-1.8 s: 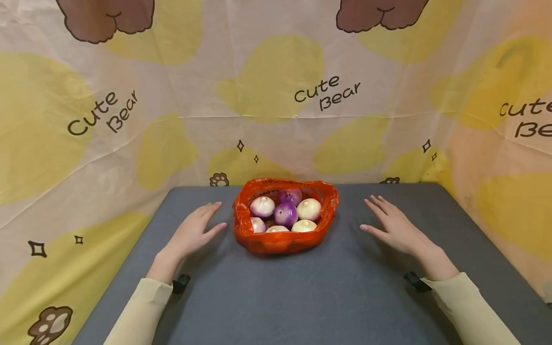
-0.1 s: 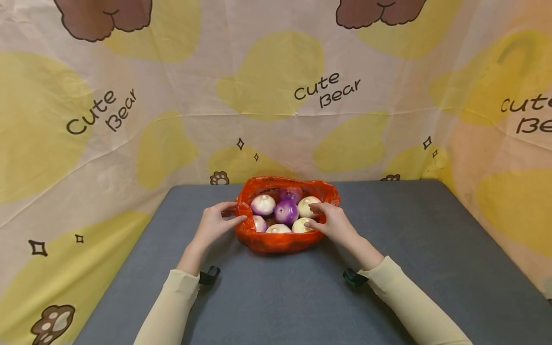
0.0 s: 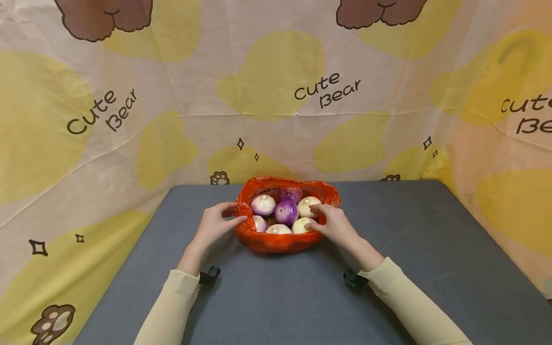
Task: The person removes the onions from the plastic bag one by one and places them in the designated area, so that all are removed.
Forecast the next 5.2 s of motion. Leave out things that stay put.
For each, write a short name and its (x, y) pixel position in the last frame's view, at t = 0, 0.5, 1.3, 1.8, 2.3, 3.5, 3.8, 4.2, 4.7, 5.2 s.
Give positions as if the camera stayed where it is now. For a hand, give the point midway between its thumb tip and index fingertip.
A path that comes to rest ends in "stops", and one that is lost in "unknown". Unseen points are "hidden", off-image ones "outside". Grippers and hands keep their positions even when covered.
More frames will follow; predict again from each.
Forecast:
pale peeled onion: (303, 226) (304, 228) (304, 228) (305, 223) (313, 212) (365, 206) (364, 209) (360, 211) stops
right hand: (305, 218) (305, 223) (303, 229) (304, 224) (312, 213) (365, 207) stops

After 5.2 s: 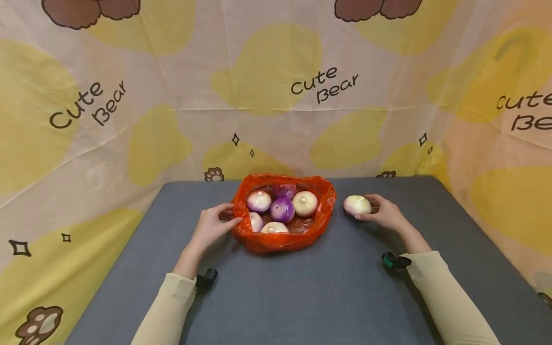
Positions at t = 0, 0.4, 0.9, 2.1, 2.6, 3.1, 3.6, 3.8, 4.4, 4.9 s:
right hand: (358, 206) (363, 204) (363, 189) (307, 186) (302, 191) (304, 196) (303, 202) stops

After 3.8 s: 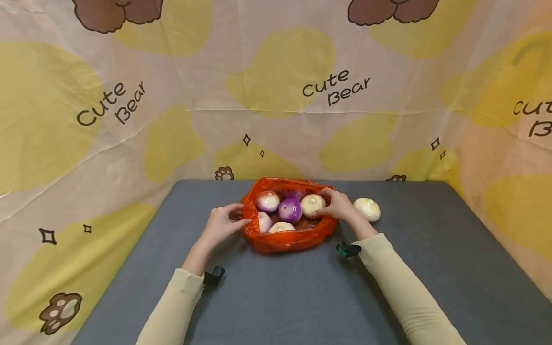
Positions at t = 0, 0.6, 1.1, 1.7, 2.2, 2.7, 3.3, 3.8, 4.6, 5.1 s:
pale peeled onion: (313, 206) (313, 206) (314, 205) (315, 202) (323, 198) (341, 194) (361, 191) (379, 191) (398, 200) (400, 207)
right hand: (312, 204) (312, 205) (312, 204) (314, 201) (322, 196) (341, 193) (361, 191) (381, 191) (401, 200) (402, 206)

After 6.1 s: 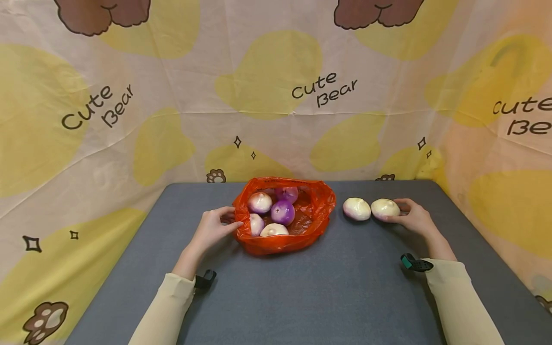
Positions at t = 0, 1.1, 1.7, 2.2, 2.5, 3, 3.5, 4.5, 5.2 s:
right hand: (386, 208) (388, 210) (388, 207) (391, 208) (394, 206) (387, 192) (346, 184) (283, 213) (278, 230)

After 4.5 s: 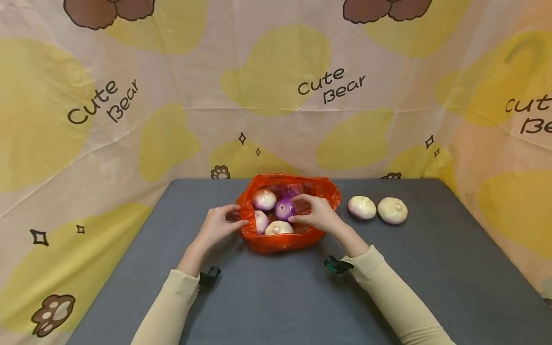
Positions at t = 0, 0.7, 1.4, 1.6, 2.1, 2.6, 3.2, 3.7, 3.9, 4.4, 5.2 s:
pale purple-tinged onion: (279, 229) (279, 232) (278, 234) (278, 234) (278, 234) (282, 228) (295, 216) (315, 203) (324, 200) (351, 193) (393, 193)
right hand: (287, 211) (283, 228) (279, 234) (278, 235) (277, 234) (280, 228) (294, 216) (315, 204) (325, 201) (351, 193) (395, 193)

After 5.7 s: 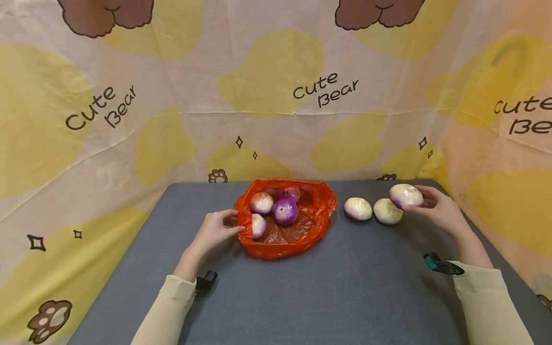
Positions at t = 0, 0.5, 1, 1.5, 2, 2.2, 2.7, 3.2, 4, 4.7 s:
pale purple-tinged onion: (406, 197) (419, 201) (423, 209) (419, 211) stops
right hand: (409, 196) (422, 201) (425, 209) (421, 211) (420, 211) (419, 212) (421, 212) (424, 212) (430, 199) (381, 179)

